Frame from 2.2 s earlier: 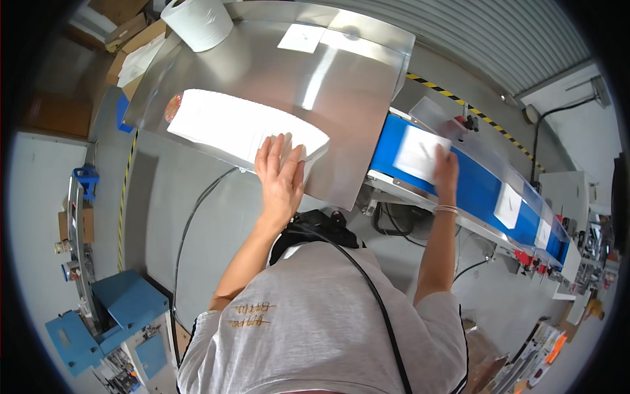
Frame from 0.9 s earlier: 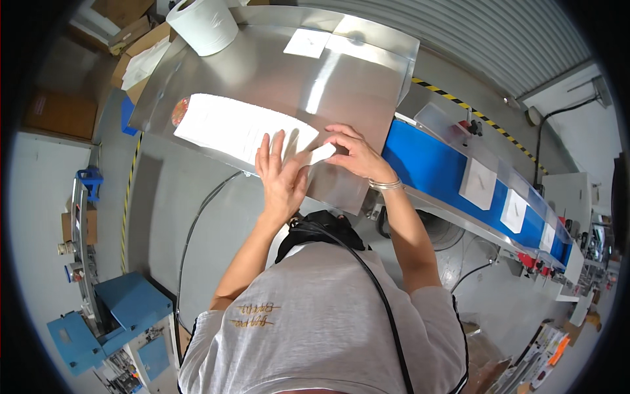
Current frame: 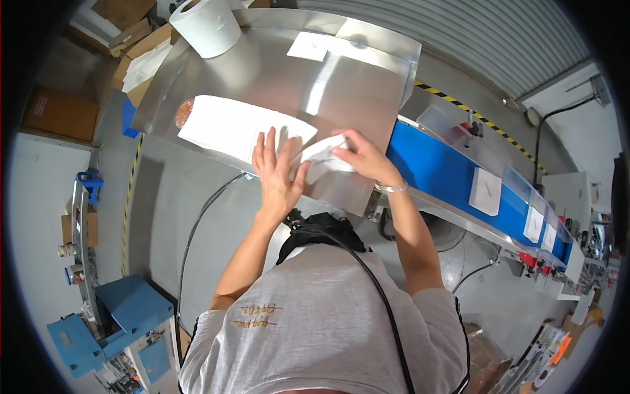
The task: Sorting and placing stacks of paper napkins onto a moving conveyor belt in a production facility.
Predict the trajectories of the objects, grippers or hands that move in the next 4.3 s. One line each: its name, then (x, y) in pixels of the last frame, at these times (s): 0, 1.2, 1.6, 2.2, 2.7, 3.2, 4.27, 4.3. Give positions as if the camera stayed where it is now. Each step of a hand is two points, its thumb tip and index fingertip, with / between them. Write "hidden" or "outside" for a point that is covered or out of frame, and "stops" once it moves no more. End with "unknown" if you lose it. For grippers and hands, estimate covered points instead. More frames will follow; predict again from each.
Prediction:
white napkin stack: (325, 155) (517, 206) (517, 206) (517, 206) (517, 206) hidden hidden hidden
white napkin stack: hidden (424, 154) (526, 211) (526, 211) (526, 211) (526, 211) hidden hidden
white napkin stack: hidden hidden (283, 138) (436, 157) (549, 233) stops
white napkin stack: hidden hidden hidden hidden (304, 141) (518, 210) stops
left hand: (297, 162)/(296, 143) (283, 159)/(284, 142) (285, 161)/(290, 145) (276, 156)/(280, 141) (271, 154)/(268, 136) (270, 155)/(273, 141) (264, 152)/(268, 139) (264, 152)/(268, 138)
right hand: (342, 150)/(340, 134) (439, 153)/(448, 155) (322, 150)/(321, 128) (439, 151)/(455, 146) (334, 141)/(337, 136) (396, 143)/(407, 128) (311, 144)/(311, 124) (304, 144)/(303, 124)

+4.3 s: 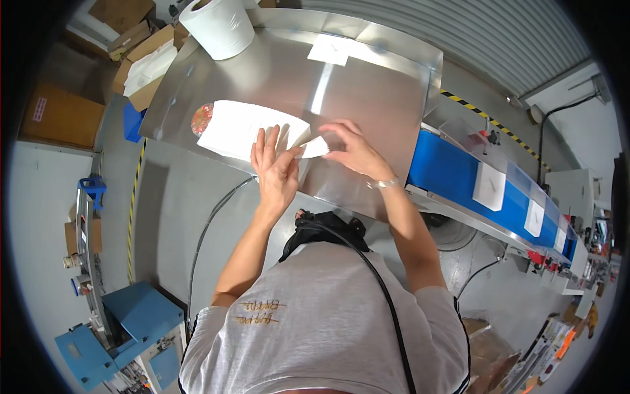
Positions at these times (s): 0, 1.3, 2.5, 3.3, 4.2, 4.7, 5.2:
white napkin stack: (314, 149) (550, 232) hidden hidden hidden hidden hidden
white napkin stack: hidden (428, 156) (554, 236) hidden hidden hidden hidden
white napkin stack: hidden hidden (291, 129) (442, 161) (533, 212) stops
white napkin stack: hidden hidden hidden hidden (426, 151) (518, 204) (518, 204)
white napkin stack: hidden hidden hidden hidden hidden (263, 125) (432, 153)
left hand: (293, 160)/(298, 146) (277, 152)/(280, 135) (274, 152)/(278, 138) (267, 148)/(270, 133) (255, 143)/(257, 127) (260, 145)/(263, 132) (241, 144)/(243, 129)
right hand: (332, 152)/(331, 132) (440, 157)/(443, 151) (424, 144)/(442, 131) (454, 158)/(466, 159) (452, 159)/(448, 149) (295, 137)/(295, 117) (434, 153)/(437, 149)

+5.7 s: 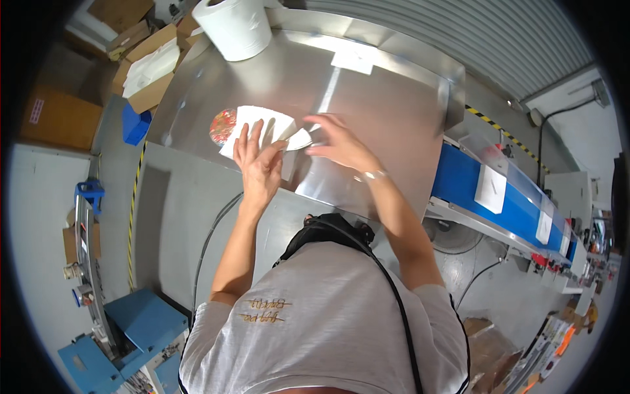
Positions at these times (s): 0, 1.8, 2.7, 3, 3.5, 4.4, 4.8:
row of white napkins: (258, 130) (258, 130) (260, 130) (351, 146) (437, 180) (429, 175) (424, 172)
white napkin stack: (298, 140) (551, 229) hidden hidden hidden hidden hidden
white napkin stack: hidden (453, 170) (541, 218) stops
white napkin stack: hidden hidden (356, 142) (439, 169) (492, 194) (569, 248) (569, 248)
white napkin stack: hidden hidden hidden hidden hidden (419, 187) (494, 192)
left hand: (278, 155)/(282, 141) (253, 148)/(256, 133) (252, 149)/(233, 132) (310, 158)/(298, 143) (379, 196)/(390, 177) (378, 191)/(386, 177) (362, 179)/(371, 161)
right hand: (316, 148)/(314, 122) (463, 169)/(469, 165) (364, 132)/(363, 131) (453, 165)/(454, 164) (502, 192)/(515, 190) (412, 185)/(413, 169) (502, 189)/(509, 190)

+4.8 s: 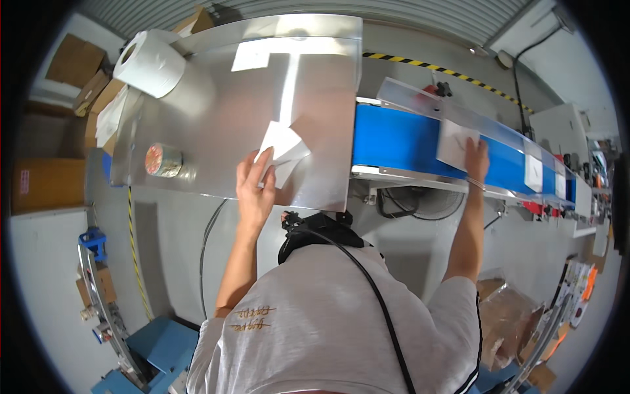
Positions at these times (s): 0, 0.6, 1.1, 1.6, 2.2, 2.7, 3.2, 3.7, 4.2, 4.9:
white napkin stack: (457, 145) (528, 173) (528, 173) (528, 173) (528, 173) (528, 173) hidden hidden hidden hidden
white napkin stack: hidden (294, 152) (467, 148) (499, 161) (499, 161) (499, 161) (499, 161) hidden hidden hidden
white napkin stack: hidden (263, 144) (347, 152) (459, 211) (455, 161) (556, 218) (556, 218) (556, 218) hidden hidden
left hand: (270, 169)/(271, 150) (277, 169)/(278, 155) (279, 170)/(287, 162) (377, 169)/(387, 167) (367, 160)/(369, 142) (348, 167)/(352, 158) (341, 182)/(346, 177) (319, 215)/(340, 196) (323, 214)/(342, 198) (267, 346)/(288, 353)
right hand: (464, 139)/(475, 138) (309, 156)/(306, 135) (476, 141)/(483, 141) (428, 137)/(398, 140) (449, 146)/(448, 145) (509, 179)/(512, 182) (337, 262)/(337, 262) (291, 233)/(292, 230) (272, 282)/(273, 282) (226, 319)/(224, 317)

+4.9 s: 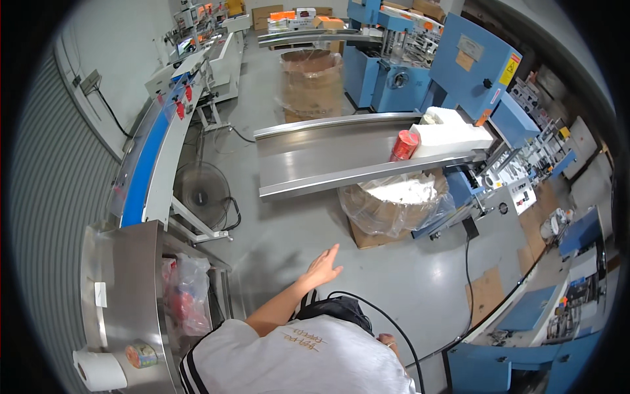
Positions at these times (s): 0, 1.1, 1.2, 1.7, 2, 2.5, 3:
left hand: (338, 268)/(333, 243) (359, 172)/(358, 170) (358, 172)/(357, 170) (389, 159)/(386, 138) (400, 163)/(398, 138) (399, 165)/(391, 139) (382, 183)/(377, 171)
right hand: (376, 333)/(375, 336) (383, 277)/(384, 280) (384, 275)/(385, 278) (399, 247)/(397, 250) (403, 262)/(402, 265) (394, 263)/(393, 266) (369, 281)/(369, 284)

